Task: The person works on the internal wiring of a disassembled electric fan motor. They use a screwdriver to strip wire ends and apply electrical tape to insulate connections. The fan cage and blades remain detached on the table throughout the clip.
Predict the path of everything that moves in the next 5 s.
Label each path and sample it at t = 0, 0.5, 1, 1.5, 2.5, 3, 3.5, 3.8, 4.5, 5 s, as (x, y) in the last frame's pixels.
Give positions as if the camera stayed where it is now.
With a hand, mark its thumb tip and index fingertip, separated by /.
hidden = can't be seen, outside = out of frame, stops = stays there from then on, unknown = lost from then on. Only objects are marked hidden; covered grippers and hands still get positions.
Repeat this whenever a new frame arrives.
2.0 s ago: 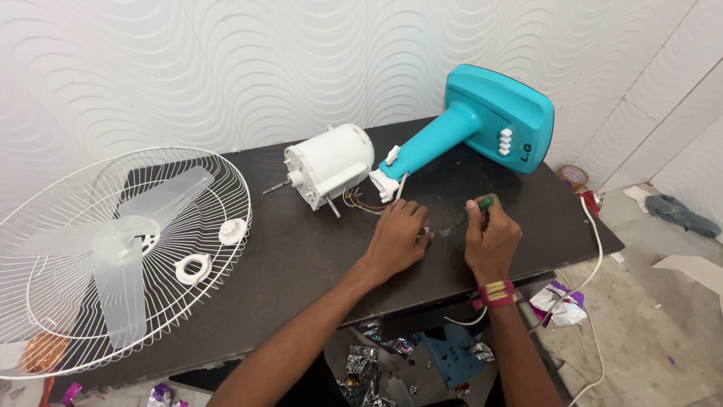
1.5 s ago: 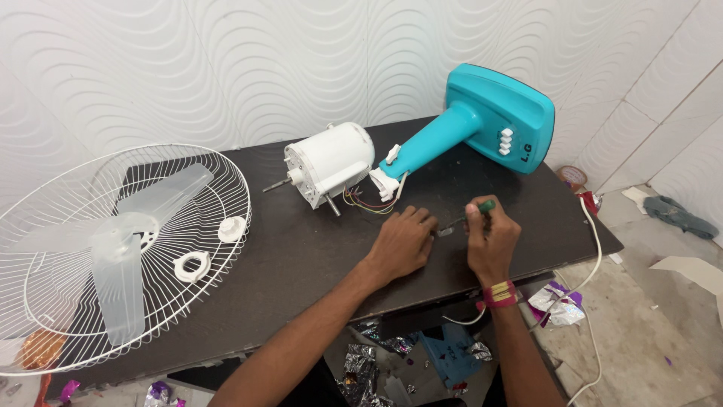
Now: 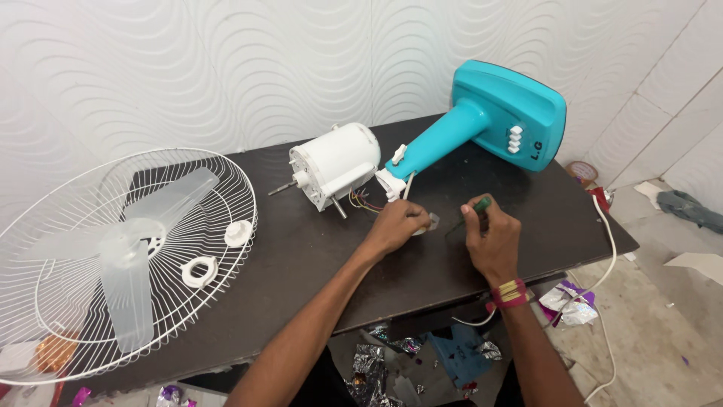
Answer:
green-handled screwdriver: (477, 208) (477, 214) (472, 220) (468, 222) (481, 217) (470, 220) (468, 219) (469, 217) (462, 221) (443, 225)
small roll of clear tape: (427, 223) (425, 219) (423, 224) (416, 216) (419, 217) (423, 224) (416, 218) (416, 218) (404, 221) (401, 223)
right hand: (466, 203)/(470, 210) (456, 215)/(458, 209) (448, 230)/(448, 208) (439, 245)/(444, 209) (455, 213)/(455, 213) (446, 222)/(449, 211) (448, 221)/(445, 214) (449, 218)/(449, 220) (444, 223)/(447, 224) (434, 232)/(445, 231)

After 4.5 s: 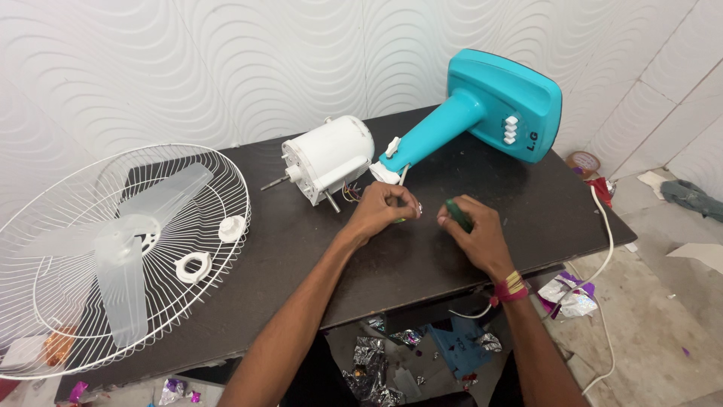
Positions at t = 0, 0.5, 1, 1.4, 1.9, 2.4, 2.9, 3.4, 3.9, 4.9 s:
green-handled screwdriver: (460, 216) (441, 220) (438, 214) (442, 207) (457, 205) (450, 197) (457, 193) (443, 200) (444, 185) (437, 196)
left hand: (414, 216)/(413, 215) (417, 215)/(412, 216) (420, 210)/(412, 210) (418, 205)/(412, 208) (419, 205)/(412, 208) (416, 219)/(415, 208) (414, 207)/(399, 206) (406, 215)/(392, 217) stops
right hand: (442, 219)/(445, 220) (432, 228)/(442, 226) (427, 231)/(436, 212) (429, 234)/(440, 221) (442, 229)/(443, 212) (424, 208)/(429, 201) (436, 192)/(434, 193) (426, 210)/(431, 210) (419, 221)/(445, 196) (436, 187)/(431, 192)

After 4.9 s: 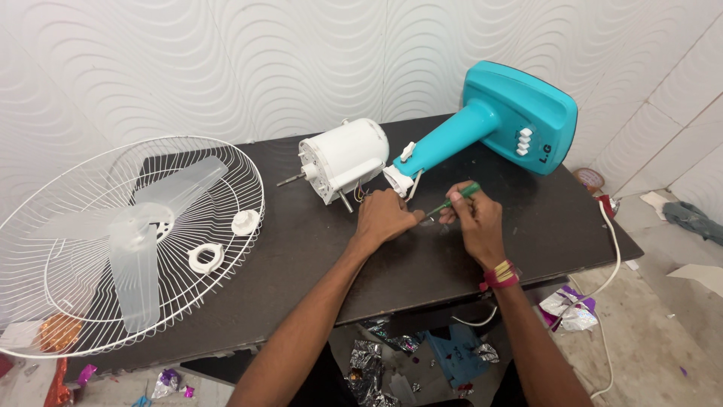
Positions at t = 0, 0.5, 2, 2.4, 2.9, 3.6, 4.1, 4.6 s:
green-handled screwdriver: (454, 199) (451, 200) (446, 213) (445, 212) (442, 212) (454, 208) stops
small roll of clear tape: hidden hidden (415, 224) (399, 230) hidden hidden (394, 230) (400, 232)
left hand: (420, 217)/(403, 222) (422, 220)/(403, 220) (427, 211)/(420, 226) (418, 225)/(387, 237) (410, 240)/(386, 233) (410, 228)/(396, 231) (407, 221)/(398, 232) (413, 224)/(397, 234)
right hand: (454, 190)/(448, 195) (440, 200)/(440, 200) (431, 222)/(431, 224) (432, 225)/(438, 231) (425, 240)/(451, 236) (449, 201)/(443, 211) (443, 205)/(437, 215) (443, 213)/(438, 215)

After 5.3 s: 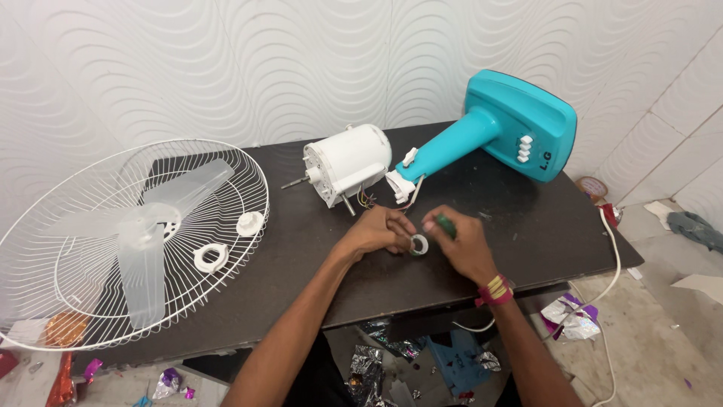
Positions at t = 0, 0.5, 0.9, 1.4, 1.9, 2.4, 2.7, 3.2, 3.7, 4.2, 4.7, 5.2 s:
green-handled screwdriver: (446, 226) (436, 237) (436, 232) (440, 231) (445, 226) (446, 224) (445, 224) (440, 227) (437, 228) (436, 228) (438, 225) (464, 219)
small roll of clear tape: (418, 244) (400, 234) (408, 240) (409, 236) (413, 236) (402, 238) (404, 240) (403, 234) (405, 235) (404, 235) (398, 229) (399, 231)
left hand: (409, 244)/(411, 235) (396, 229)/(410, 223) (402, 235)/(414, 228) (415, 254)/(418, 232) (415, 250)/(418, 232) (410, 238)/(410, 235) (412, 239)/(408, 238) (415, 243)/(410, 239) (415, 243)/(413, 240) (414, 244)/(415, 237) (404, 237)/(404, 230) (404, 242)/(401, 232)
right hand: (429, 224)/(429, 222) (414, 246)/(417, 223) (410, 248)/(415, 231) (418, 237)/(423, 229) (426, 227)/(429, 228) (428, 231)/(433, 232) (427, 232)/(432, 231) (417, 245)/(432, 235) (423, 247)/(430, 236) (415, 249)/(429, 235) (418, 253)/(433, 238) (469, 204)/(452, 213)

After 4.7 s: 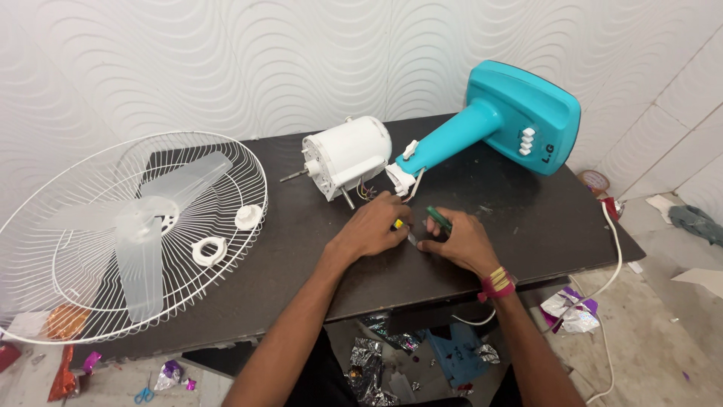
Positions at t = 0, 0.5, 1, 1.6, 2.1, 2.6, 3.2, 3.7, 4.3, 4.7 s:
green-handled screwdriver: (439, 219) (466, 214) (440, 216) (433, 220) (453, 208) (451, 216) (450, 217) (439, 220) (481, 208) (451, 208)
left hand: (405, 232)/(405, 224) (405, 237)/(402, 227) (403, 237)/(399, 228) (402, 229)/(401, 224) (407, 214)/(413, 217) (418, 223)/(422, 217) (412, 226)/(386, 220) (411, 229)/(407, 220) (408, 227)/(399, 222) (404, 219)/(397, 216)
right hand: (419, 248)/(434, 232) (471, 198)/(454, 207) (428, 215)/(428, 215) (420, 219)/(423, 218) (443, 209)/(434, 207) (425, 219)/(432, 216) (437, 220)/(442, 225) (426, 232)/(439, 237) (491, 191)/(475, 200) (448, 203)/(443, 205)

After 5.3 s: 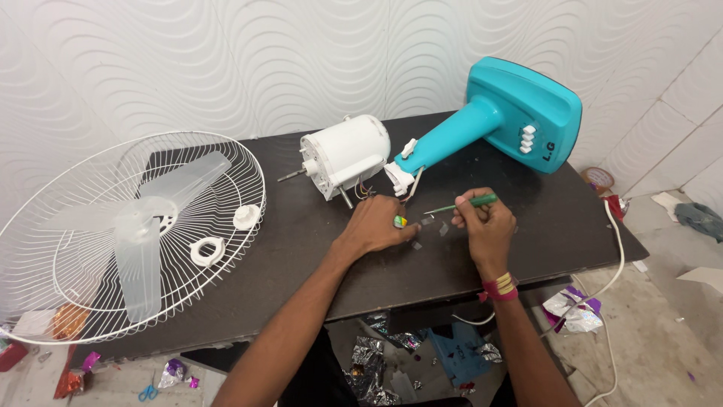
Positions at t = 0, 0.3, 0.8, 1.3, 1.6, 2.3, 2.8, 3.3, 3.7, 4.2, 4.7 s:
green-handled screwdriver: (463, 205) (462, 205) (463, 205) (460, 206) (454, 210) (441, 213) (442, 211) (440, 214) (451, 208) (458, 204) (464, 212)
small roll of clear tape: (400, 222) (403, 221) (404, 223) (404, 222) hidden hidden hidden (400, 219) (399, 216) (409, 205) (419, 199)
left hand: (416, 233)/(395, 226) (422, 238)/(394, 225) (412, 231)/(399, 222) (418, 230)/(393, 226) (405, 213)/(392, 226) (405, 212)/(392, 225) (407, 212)/(392, 228) (404, 212)/(398, 211) (397, 202)/(400, 221) (414, 211)/(415, 177) (416, 210)/(419, 169)
right hand: (459, 197)/(460, 199) (457, 198)/(458, 200) (457, 198)/(457, 201) (455, 199)/(456, 202) (445, 203)/(446, 206) (426, 213)/(430, 215) (430, 209)/(434, 213) (425, 213)/(431, 216) (447, 199)/(446, 202) (459, 196)/(453, 199) (438, 207)/(443, 201)

